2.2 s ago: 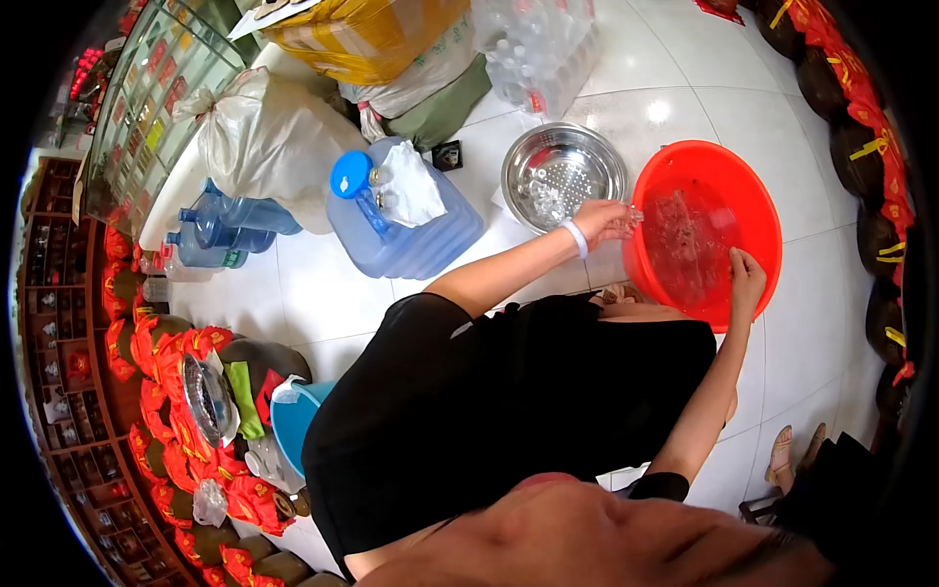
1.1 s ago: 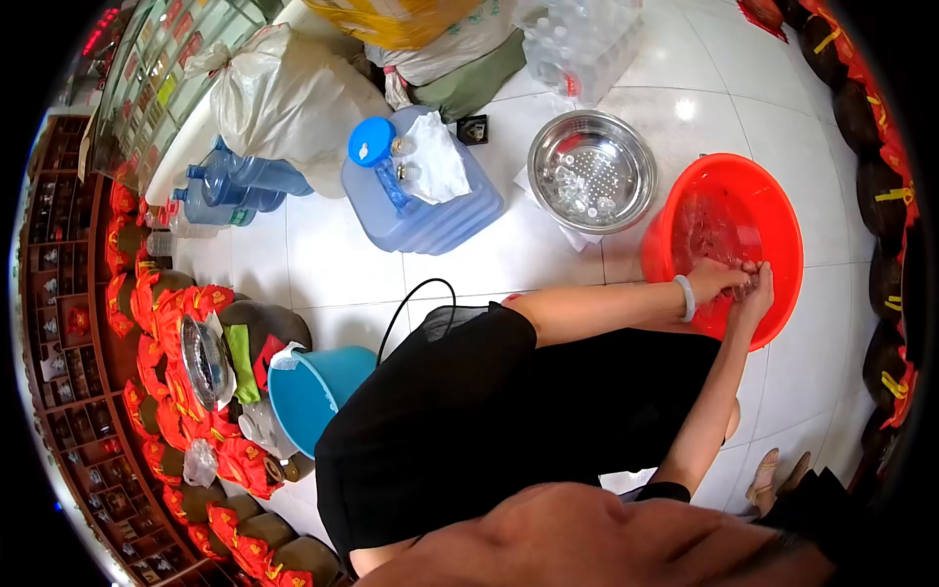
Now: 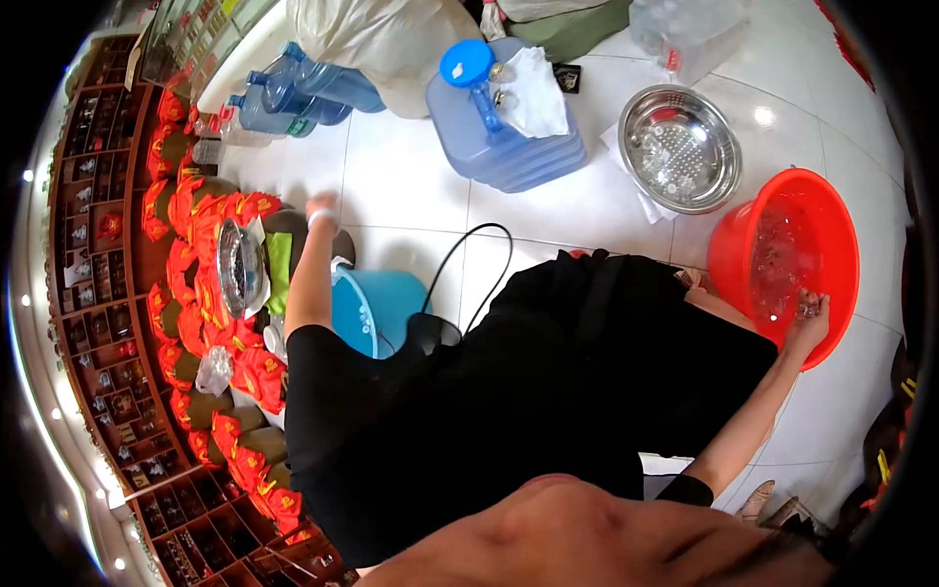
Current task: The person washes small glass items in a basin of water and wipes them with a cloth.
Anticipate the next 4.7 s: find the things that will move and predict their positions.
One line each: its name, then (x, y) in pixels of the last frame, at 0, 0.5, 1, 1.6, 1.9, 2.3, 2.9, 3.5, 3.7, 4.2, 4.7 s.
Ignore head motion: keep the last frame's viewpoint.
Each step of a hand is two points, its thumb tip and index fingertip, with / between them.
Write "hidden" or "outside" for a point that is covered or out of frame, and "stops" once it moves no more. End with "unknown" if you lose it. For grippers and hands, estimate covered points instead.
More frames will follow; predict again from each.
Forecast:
small clear glass cup: (807, 307) (798, 317) (803, 317) (828, 322) (844, 296) (841, 298) (838, 307) (836, 291) (838, 294) (835, 286) (831, 296)
white wiping cloth: (339, 266) (320, 274) (483, 295) (849, 344) (836, 350) (842, 336) (850, 348) (839, 336) (838, 339) (832, 343) (830, 349)
left hand: (336, 214)/(333, 209) (339, 261)/(321, 260) (382, 237)/(377, 240) (824, 327)/(832, 314) (845, 288)/(848, 294) (840, 283)/(846, 297) (844, 290)/(848, 304) (843, 295)/(847, 282) (841, 302)/(850, 281) (829, 302)/(850, 275) (832, 309)/(839, 294)
right hand: (824, 299)/(818, 298) (816, 308)/(809, 304) (821, 309)/(812, 307) (849, 341)/(844, 329) (859, 360)/(857, 349) (840, 319)/(837, 311) (840, 337)/(845, 320) (829, 341)/(832, 330) (829, 346)/(832, 335) (830, 350)/(832, 341) (824, 348)/(824, 343)

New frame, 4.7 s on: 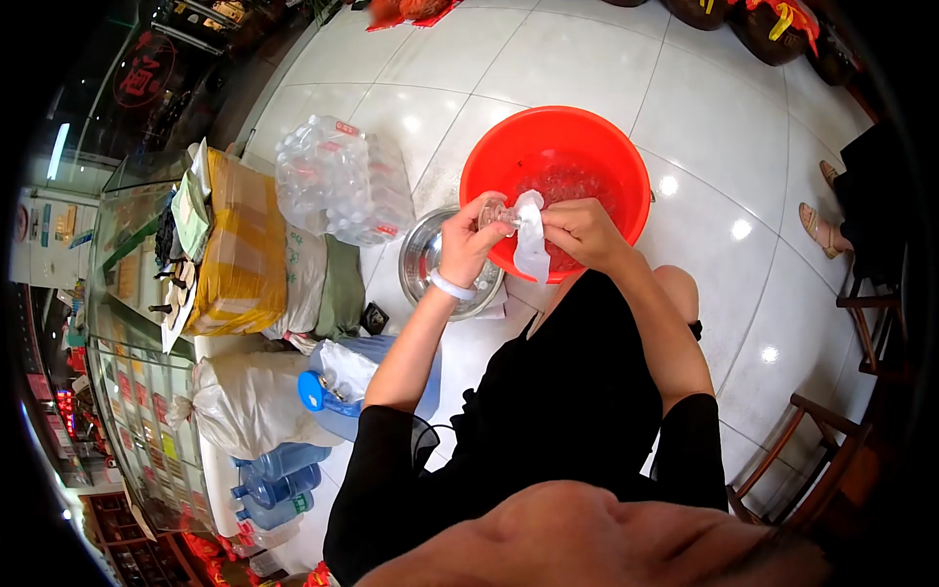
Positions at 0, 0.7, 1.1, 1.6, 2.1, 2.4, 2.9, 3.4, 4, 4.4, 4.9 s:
small clear glass cup: (496, 217) (501, 226) (502, 236) (496, 229) (505, 227) (506, 223) (497, 216) (501, 223) (505, 221) (505, 215) (508, 223)
white wiping cloth: (530, 235) (536, 245) (530, 262) (526, 247) (534, 246) (531, 233) (532, 237) (538, 237) stops
left hand: (505, 220)/(502, 200) (494, 185)/(513, 225) (502, 202)/(508, 238) (492, 196)/(502, 229) (503, 195)/(515, 225) (502, 210)/(510, 210) (511, 235)/(499, 186) (482, 195)/(518, 215) (486, 201)/(515, 210) (484, 198)/(509, 192) (492, 196)/(518, 218)
right hand: (545, 231)/(543, 229) (546, 217)/(541, 216) (544, 233)/(541, 233) (538, 220)/(529, 220) (544, 220)/(540, 217) (540, 221)/(530, 218) (541, 216)/(531, 215) (545, 212)/(535, 214) (548, 215)/(538, 216) stops

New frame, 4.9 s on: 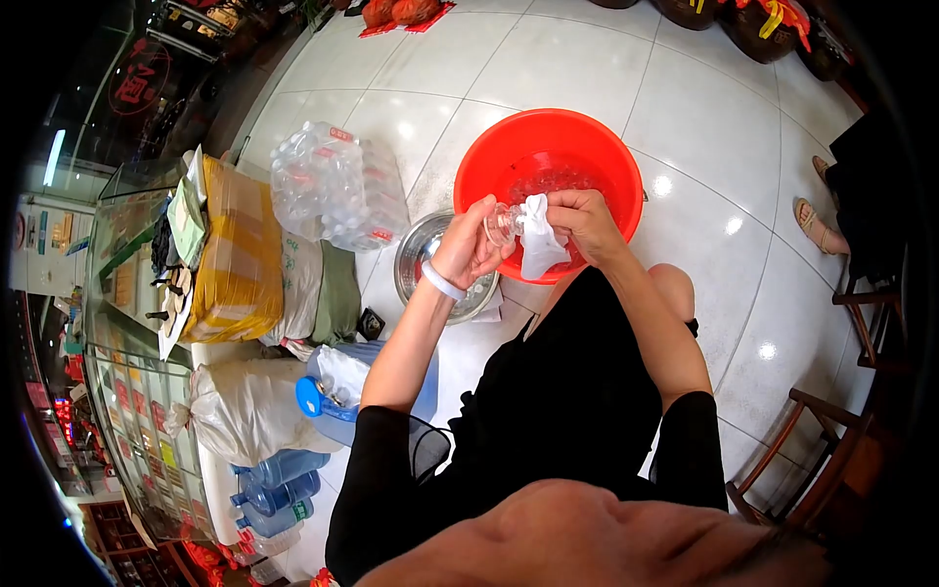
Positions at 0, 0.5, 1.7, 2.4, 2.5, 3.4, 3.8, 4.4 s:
white wiping cloth: (538, 238) (532, 235) (527, 248) (537, 230) (534, 230) (538, 236) (527, 246) (525, 251)
left hand: (485, 198)/(512, 219) (494, 213)/(510, 232) (483, 211)/(502, 228) (481, 205)/(504, 217) (480, 203)/(503, 216) (482, 203)/(505, 213) (481, 209)/(501, 222) (478, 209)/(493, 234)

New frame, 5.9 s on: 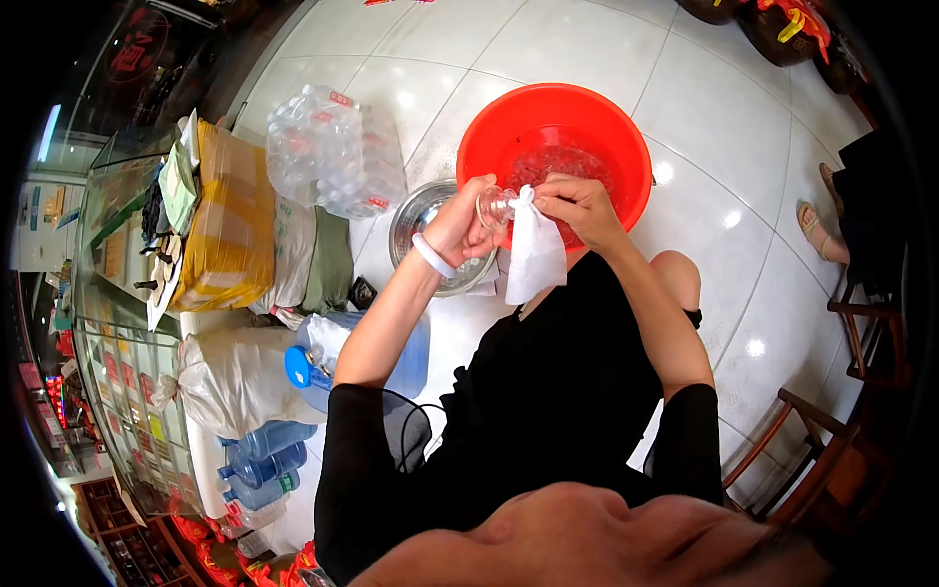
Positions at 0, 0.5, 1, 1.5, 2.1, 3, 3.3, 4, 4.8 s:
white wiping cloth: (533, 247) (534, 232) (536, 230) (535, 228) (540, 211) (542, 216) (544, 224) (548, 214) (541, 227)
left hand: (489, 178)/(507, 212) (491, 186)/(509, 189) (490, 188)/(510, 197) (495, 185)/(512, 199) (515, 210)/(505, 173) (518, 211)/(511, 178) (502, 205)/(511, 188) (514, 224)/(511, 183) (497, 195)/(515, 191)

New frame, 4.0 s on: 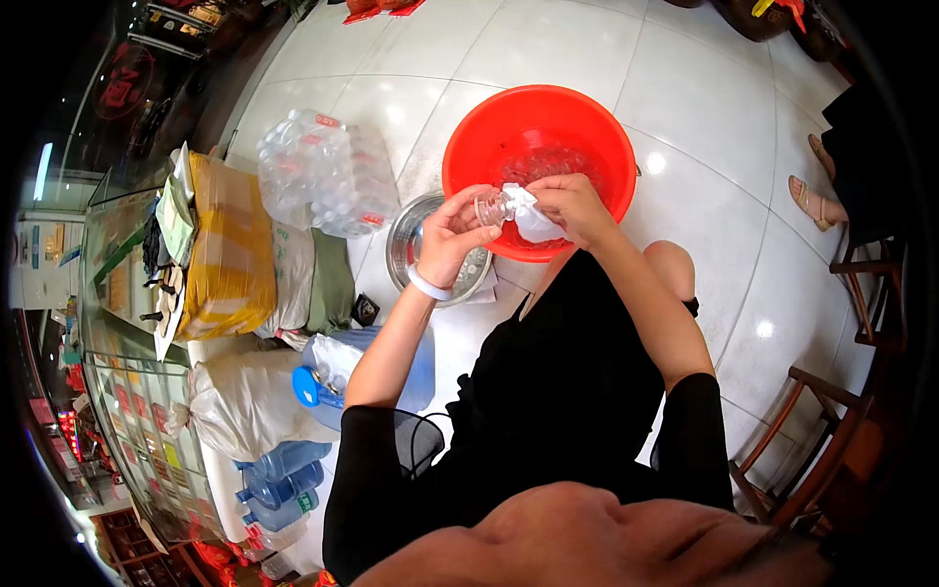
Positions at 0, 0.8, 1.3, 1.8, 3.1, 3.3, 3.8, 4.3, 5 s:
white wiping cloth: (530, 216) (524, 229) (525, 227) (522, 238) (523, 233) (515, 225) (521, 219) (512, 226) (514, 228)
left hand: (496, 229)/(490, 189) (475, 203)/(495, 197) (472, 199)/(492, 192) (463, 184)/(493, 204) (469, 196)/(496, 195) (458, 196)/(486, 194) (467, 193)/(491, 191) (476, 206)/(491, 192) (469, 191)/(490, 194)

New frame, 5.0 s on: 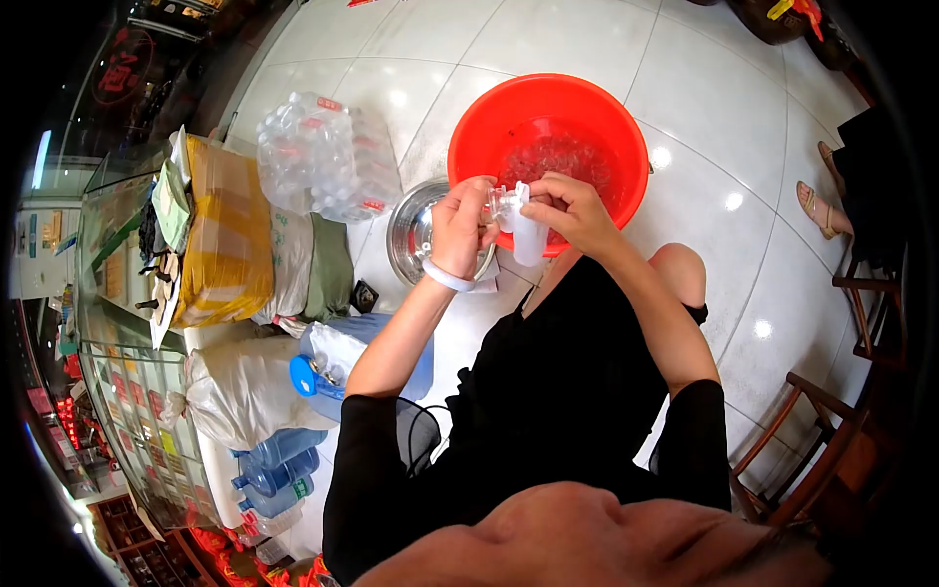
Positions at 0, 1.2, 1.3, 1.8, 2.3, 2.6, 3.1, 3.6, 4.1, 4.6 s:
white wiping cloth: (525, 226) (539, 191) (532, 198) (529, 201) (529, 215) (526, 222) (526, 226) (534, 233) (529, 218) (537, 222)
left hand: (479, 185)/(500, 189) (475, 199)/(480, 186) (476, 197)/(480, 184) (481, 191)/(493, 182) (486, 195)/(493, 187) (484, 192)/(496, 185) (490, 203)/(502, 182) (487, 190)/(519, 186) (480, 188)/(506, 175) (481, 183)/(517, 178)
right hand: (531, 206)/(529, 203) (555, 177)/(547, 181) (550, 181)/(542, 185) (539, 190)/(528, 186) (537, 198)/(527, 192) (535, 200)/(524, 195) (537, 191)/(524, 188) (533, 205)/(528, 198) stops

